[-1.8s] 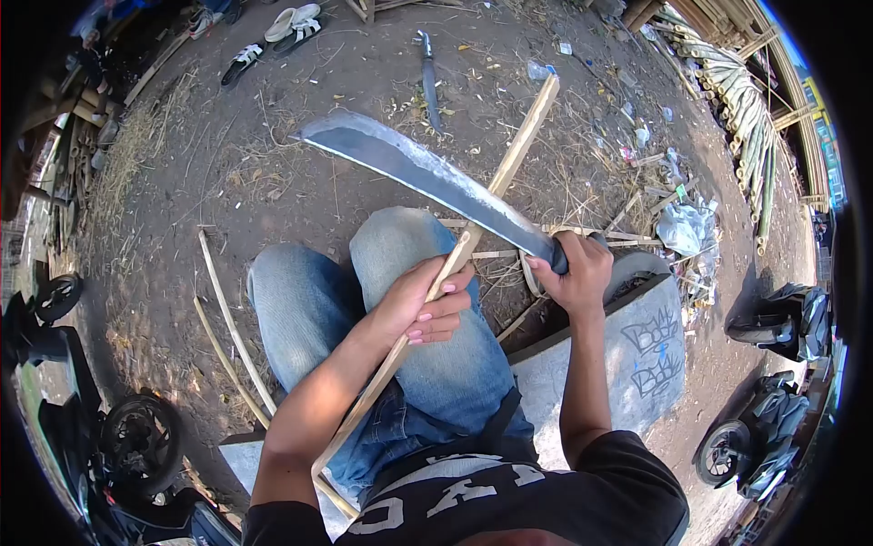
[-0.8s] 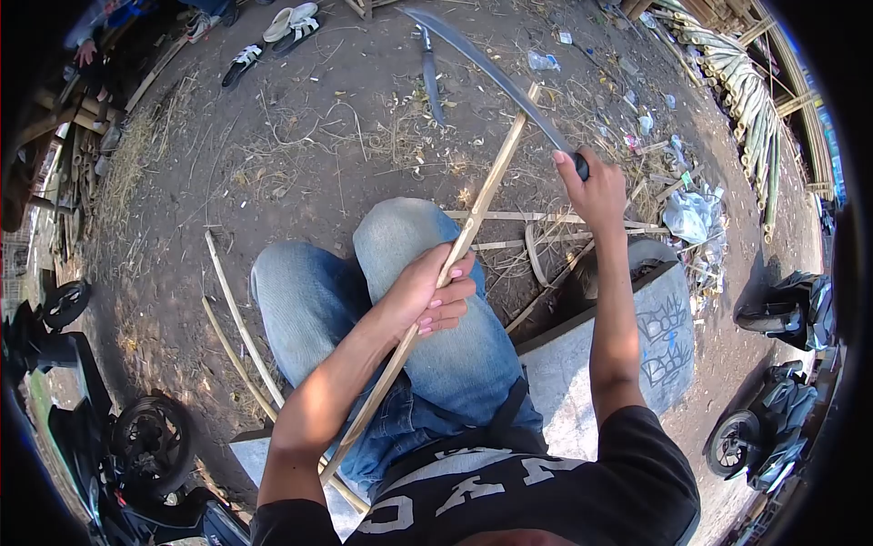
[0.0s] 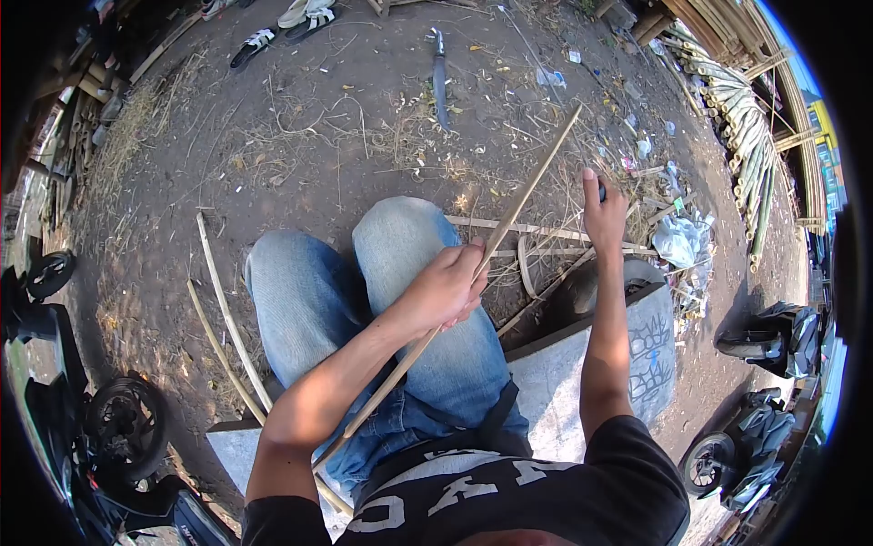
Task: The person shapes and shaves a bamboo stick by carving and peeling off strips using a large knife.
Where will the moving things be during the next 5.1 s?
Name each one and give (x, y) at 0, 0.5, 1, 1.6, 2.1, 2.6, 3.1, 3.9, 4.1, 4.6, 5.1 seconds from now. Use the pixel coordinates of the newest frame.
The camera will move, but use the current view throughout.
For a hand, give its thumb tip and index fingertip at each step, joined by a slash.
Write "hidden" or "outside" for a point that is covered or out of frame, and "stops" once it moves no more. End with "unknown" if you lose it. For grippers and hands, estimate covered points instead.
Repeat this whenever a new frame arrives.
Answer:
long bamboo strip: (461, 295) (472, 281) (465, 296) (458, 295) (460, 295) (462, 300) (467, 299) (464, 301) (463, 301) (469, 295) (463, 288)
large machete with black handle: (566, 126) (568, 133) (561, 121) (478, 166) (484, 155) (598, 145) (466, 189) (549, 120) (456, 208) (577, 143) (451, 180)
right hand: (586, 168)/(591, 190) (591, 229)/(587, 247) (578, 197)/(599, 214) (535, 243)/(559, 240) (552, 221)/(572, 226) (604, 186)/(588, 218) (532, 267)/(563, 257) (573, 203)/(591, 217) (534, 255)/(568, 240) (589, 202)/(575, 238) (519, 269)/(549, 258)

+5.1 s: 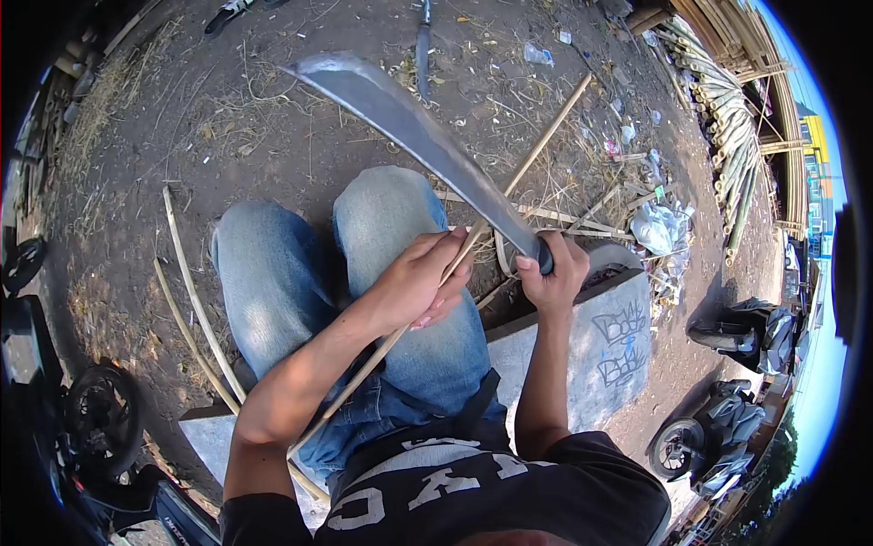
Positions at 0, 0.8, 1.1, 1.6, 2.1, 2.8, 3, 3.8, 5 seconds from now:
long bamboo strip: (447, 276) (426, 282) (437, 278) (429, 283) (392, 333) (381, 348) (391, 330) (440, 286) (426, 275)
large machete with black handle: (436, 153) (597, 120) (632, 145) (379, 200) (579, 100) (432, 156) (436, 160) (578, 134) (481, 119)
left hand: (459, 223)/(458, 273) (448, 228)/(442, 267) (457, 225)/(455, 265) (454, 225)/(454, 270) (445, 239)/(438, 282) (445, 224)/(445, 260) (445, 235)/(441, 264) (461, 226)/(459, 271) (444, 234)/(441, 267)
right hand: (508, 256)/(539, 244) (592, 160)/(586, 189) (603, 229)/(567, 242) (475, 269)/(508, 243) (572, 215)/(564, 227) (491, 244)/(516, 224) (488, 245)/(517, 226) (551, 243)/(543, 249) (521, 222)/(541, 224)

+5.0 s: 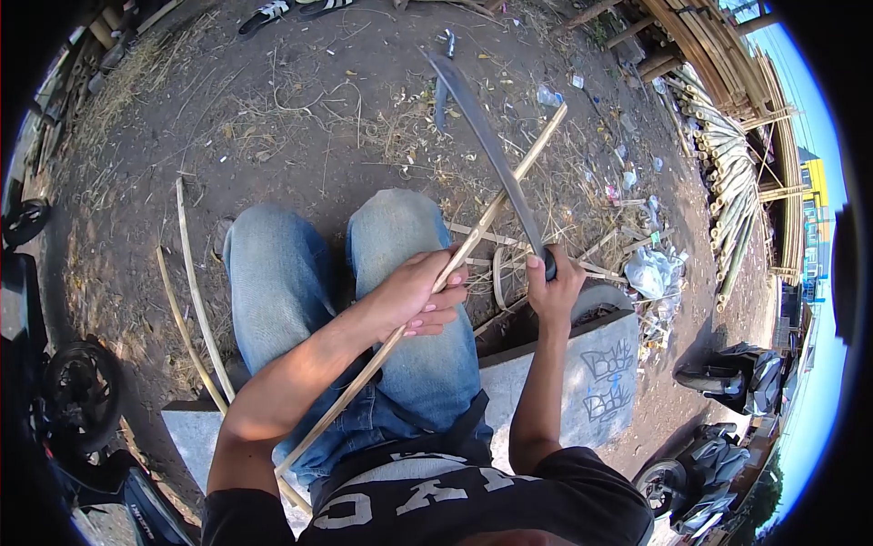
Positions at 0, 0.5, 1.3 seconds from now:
long bamboo strip: (436, 289) (444, 291) (449, 303)
large machete with black handle: (496, 156) (541, 157) (447, 195)
left hand: (456, 254)/(451, 283) (462, 249)/(456, 289) (474, 254)/(470, 294)
right hand: (523, 252)/(541, 256) (554, 223)/(557, 240) (508, 287)/(538, 276)

